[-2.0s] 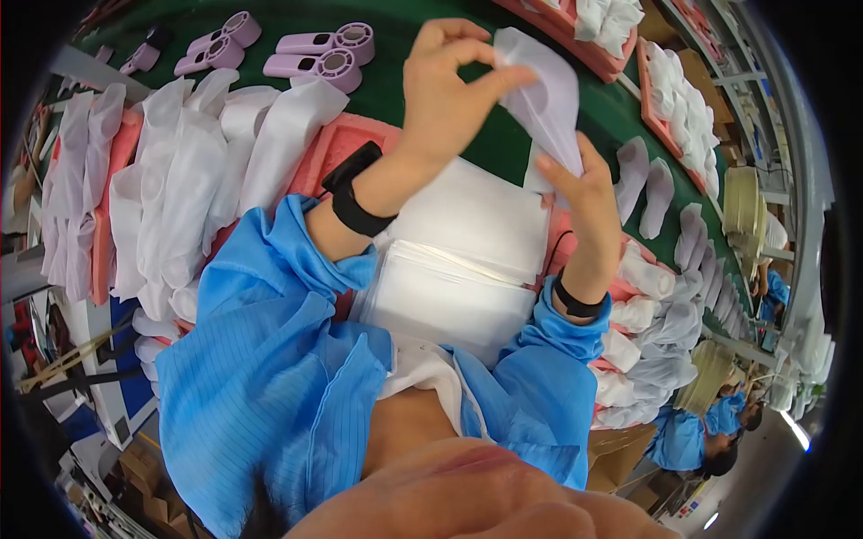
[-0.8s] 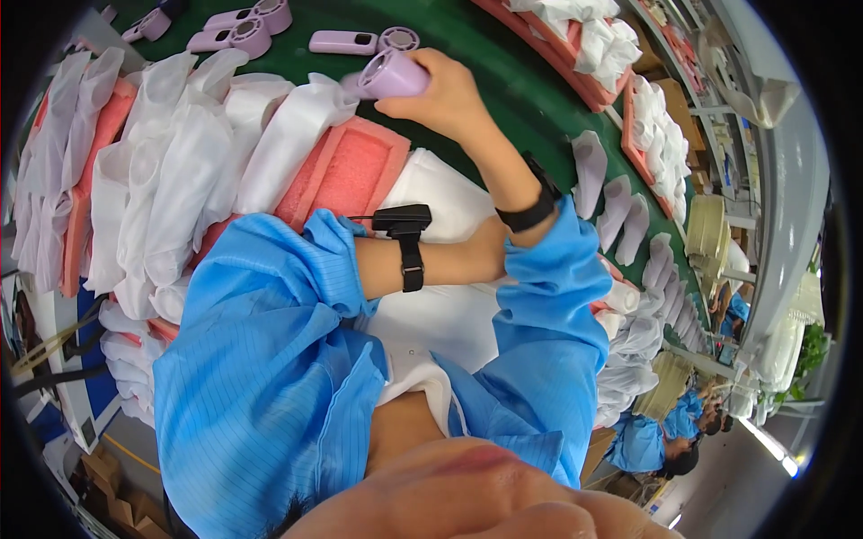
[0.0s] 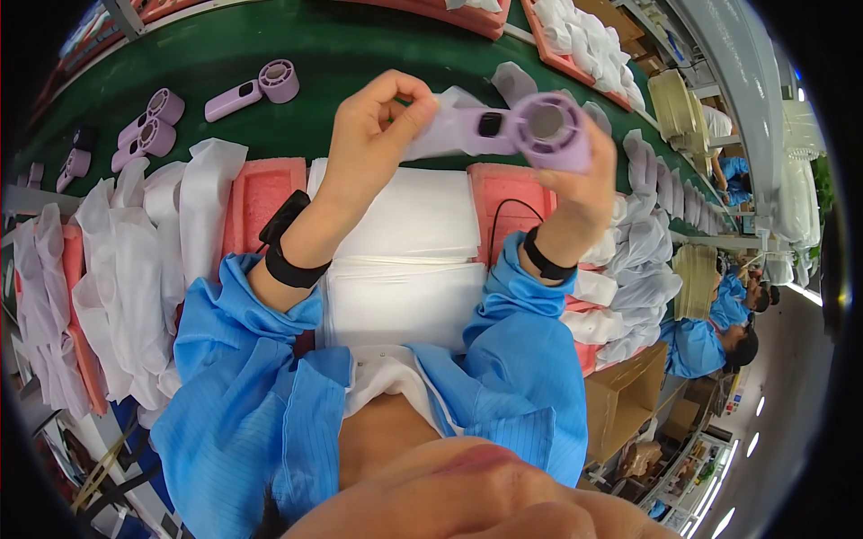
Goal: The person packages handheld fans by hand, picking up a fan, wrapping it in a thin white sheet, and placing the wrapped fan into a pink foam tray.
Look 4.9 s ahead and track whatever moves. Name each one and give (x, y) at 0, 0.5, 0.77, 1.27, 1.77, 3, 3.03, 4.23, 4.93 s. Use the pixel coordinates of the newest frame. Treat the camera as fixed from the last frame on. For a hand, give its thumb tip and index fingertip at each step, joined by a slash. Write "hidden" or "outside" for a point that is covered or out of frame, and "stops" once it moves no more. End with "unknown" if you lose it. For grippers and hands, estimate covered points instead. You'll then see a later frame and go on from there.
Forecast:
lilac handheld fan: (519, 129) (451, 111) (465, 81) (424, 97) (437, 73) (578, 128) stops
lilac handheld fan: (255, 90) (255, 90) (255, 90) (255, 90) (255, 90) (403, 88) (411, 92) (456, 118) (409, 99)
thin white wrapping sleeve: (442, 124) (424, 79) (452, 71) (430, 78) (441, 71) (578, 128) stops
thin white wrapping sleeve: hidden hidden hidden hidden hidden hidden hidden (436, 91) (418, 79)
left hand: (436, 113)/(430, 113) (425, 116)/(437, 100) (430, 123)/(452, 93) (441, 120)/(423, 59) (434, 101)/(413, 84) (479, 236)/(481, 230) (479, 234)/(480, 228) (441, 123)/(449, 87) (433, 116)/(420, 60)
right hand: (534, 176)/(542, 95) (434, 135)/(448, 54) (446, 105)/(476, 49) (424, 136)/(441, 90) (440, 118)/(460, 107) (396, 100)/(417, 68) (403, 108)/(425, 72) (437, 134)/(443, 75) (422, 134)/(443, 96)

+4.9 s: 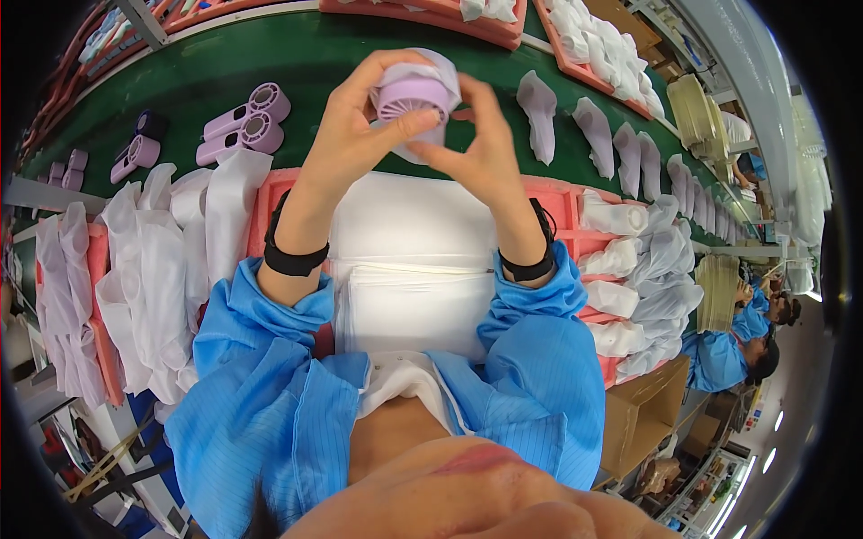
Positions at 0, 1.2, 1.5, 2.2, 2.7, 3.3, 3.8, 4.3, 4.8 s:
lilac handheld fan: (414, 98) (517, 66) (556, 97) (586, 117) stops
lilac handheld fan: (241, 139) (241, 139) (241, 139) (355, 83) (634, 146) (556, 118) (528, 128) (541, 104) (506, 82)
thin white wrapping sleeve: (423, 78) (514, 66) (556, 93) (587, 116) stops
thin white wrapping sleeve: hidden hidden hidden hidden (490, 180) (497, 97) (486, 107) (519, 93) (488, 62)
left hand: (437, 116)/(426, 59) (473, 118)/(462, 104) (512, 234)/(511, 216) (515, 226)/(518, 215) (519, 159)/(514, 152) (492, 87)/(490, 84) (502, 102)/(512, 76) (516, 145)/(534, 127) (502, 106)/(499, 50)
right hand: (426, 134)/(448, 96) (511, 108)/(520, 100) (539, 102)/(556, 80) (377, 111)/(388, 58) (631, 166)/(665, 133) (522, 144)/(558, 89) (486, 130)/(512, 77) (490, 119)/(520, 77) (469, 117)/(519, 83)

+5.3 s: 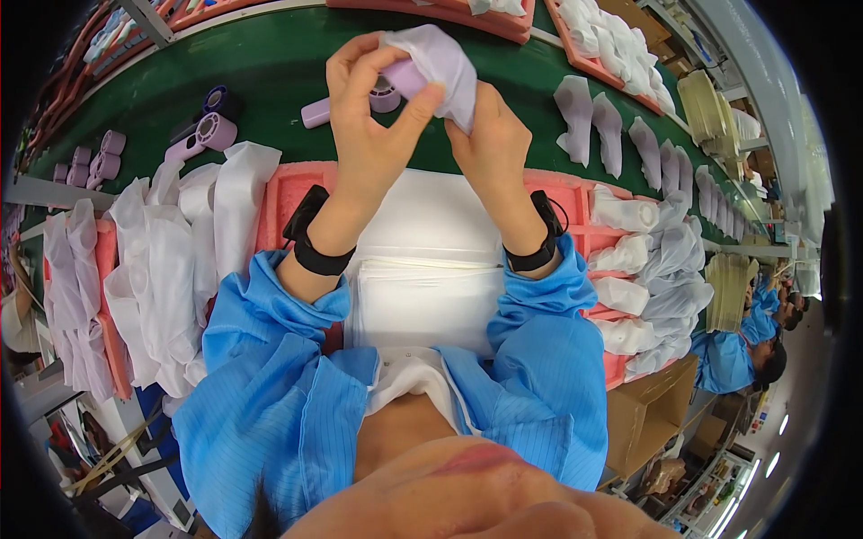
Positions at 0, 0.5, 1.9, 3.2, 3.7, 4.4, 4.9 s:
lilac handheld fan: (429, 77) (410, 94) (585, 118) stops
lilac handheld fan: (330, 108) hidden (440, 95) (589, 146) (597, 147) (614, 163) (615, 180)
thin white wrapping sleeve: (440, 70) (407, 95) (585, 118) stops
thin white wrapping sleeve: hidden hidden hidden (457, 204) (419, 206) (464, 222) (419, 210)
left hand: (434, 84)/(410, 56) (380, 65)/(367, 65) (495, 219)/(488, 202) (479, 181)/(478, 175) (489, 228)/(484, 215) (481, 208)/(480, 201) (491, 239)/(484, 227)
right hand: (447, 115)/(466, 92) (429, 136)/(442, 112) (439, 106)/(461, 71) (598, 166)/(607, 121) (593, 160)/(609, 114) (594, 163)/(616, 121) (594, 161)/(607, 117)

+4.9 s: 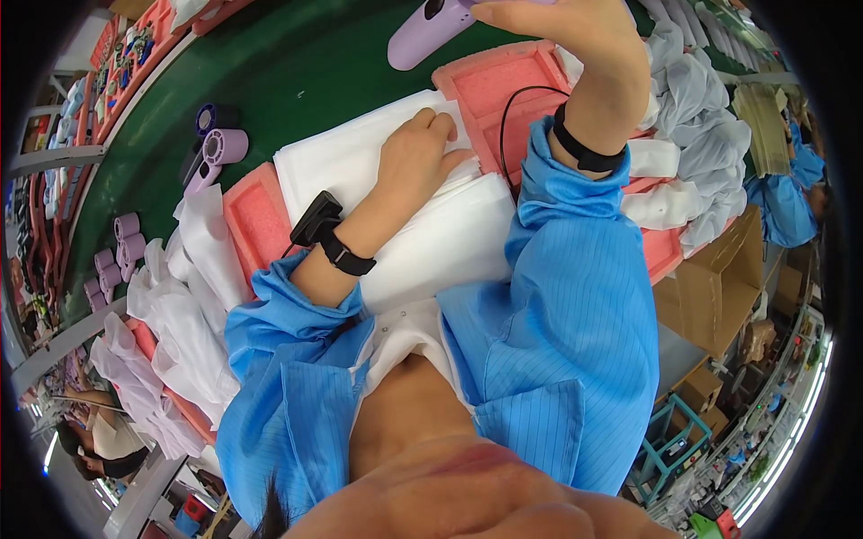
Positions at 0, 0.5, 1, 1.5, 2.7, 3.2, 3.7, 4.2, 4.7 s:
lilac handheld fan: (438, 20) (479, 6) (291, 48) (274, 61) (231, 55) outside outside stops
lilac handheld fan: (217, 156) (217, 156) (217, 156) (217, 156) (217, 156) (217, 156) (301, 108) (373, 37) outside
thin white wrapping sleeve: (371, 159) (416, 142) (280, 75) (244, 69) (132, 130) outside outside stops
left hand: (462, 150)/(448, 141) (420, 107)/(420, 112) (260, 60)/(278, 53) (341, 86)/(335, 55) (285, 59)/(254, 55) (389, 74)/(370, 67) (464, 126)/(447, 115) (441, 118)/(436, 115) (373, 73)/(364, 76)
right hand: (481, 13)/outside (504, 20)/outside (361, 70)/(334, 7) (345, 67)/(310, 7) (354, 53)/(353, 25) (410, 13)/outside (317, 119)/(298, 87) (352, 71)/(353, 22) outside

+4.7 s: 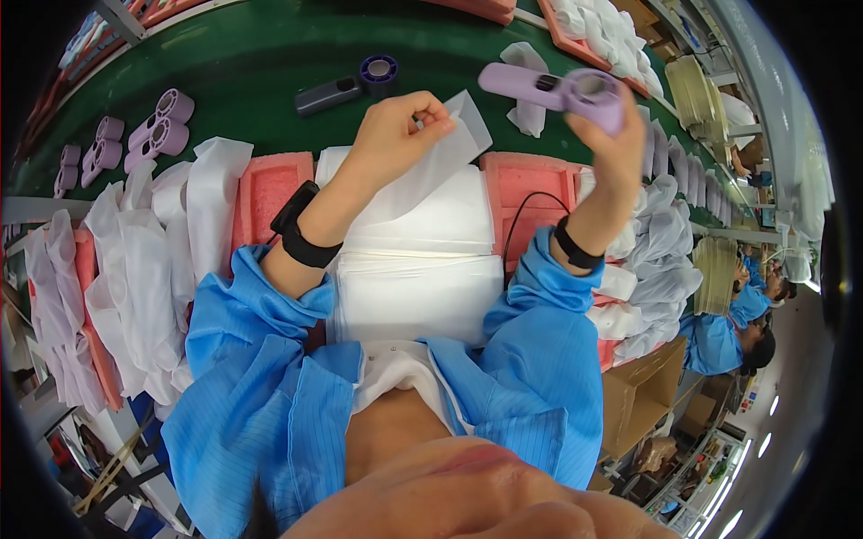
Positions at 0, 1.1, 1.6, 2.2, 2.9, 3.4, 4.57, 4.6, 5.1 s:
lilac handheld fan: (557, 92) (482, 90) (424, 86) (436, 59) (579, 103) stops
dark navy handheld fan: (349, 85) (349, 85) (349, 85) (349, 85) (414, 87) (434, 89) (577, 122) (583, 129) (488, 117)
thin white wrapping sleeve: (434, 159) (468, 72) (428, 66) (433, 56) (579, 103) stops
thin white wrapping sleeve: hidden hidden hidden hidden hidden hidden (451, 209) (451, 205) (429, 111)
left hand: (452, 130)/(439, 127) (452, 128)/(463, 84) (442, 108)/(421, 48) (397, 71)/(377, 57) (478, 219)/(472, 195) (478, 210)/(476, 197) (468, 201)/(458, 192) (470, 195)/(460, 187) (424, 82)/(426, 82)
right hand: (568, 118)/(581, 80) (452, 104)/(487, 54) (420, 124)/(434, 80) (436, 114)/(452, 99) (444, 90)/(463, 58) (427, 101)/(460, 65) (558, 126)/(589, 83) (565, 137)/(597, 89) (464, 146)/(483, 75)

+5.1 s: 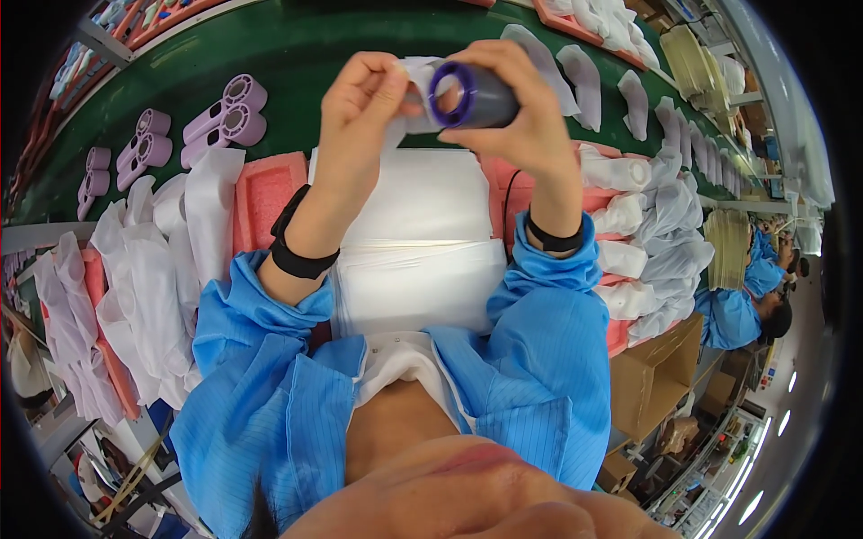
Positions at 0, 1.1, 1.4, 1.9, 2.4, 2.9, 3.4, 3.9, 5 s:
dark navy handheld fan: (465, 94) (432, 83) (399, 71) (412, 61) (423, 45) (406, 37) (451, 78) (658, 171) (596, 90)
lilac handheld fan: (227, 132) (227, 132) (227, 132) (227, 132) (227, 132) (227, 132) (227, 132) (227, 132) (279, 134)
thin white wrapping sleeve: (413, 97) (415, 78) (395, 64) (425, 51) (418, 43) (402, 34) (447, 73) (657, 169) (596, 90)
left hand: (404, 69)/(407, 68) (435, 106)/(430, 46) (418, 83)/(405, 37) (425, 84)/(397, 49) (395, 78)/(376, 76) (389, 57)/(369, 45) (384, 62)/(383, 61) (488, 144)/(473, 128) (484, 194)/(477, 187)
right hand: (453, 129)/(463, 55) (413, 111)/(443, 56) (413, 111)/(437, 55) (448, 86)/(463, 65) (443, 87)/(471, 66) (443, 79)/(465, 58) (457, 146)/(503, 126) (626, 204)/(628, 191) (368, 110)/(369, 73)

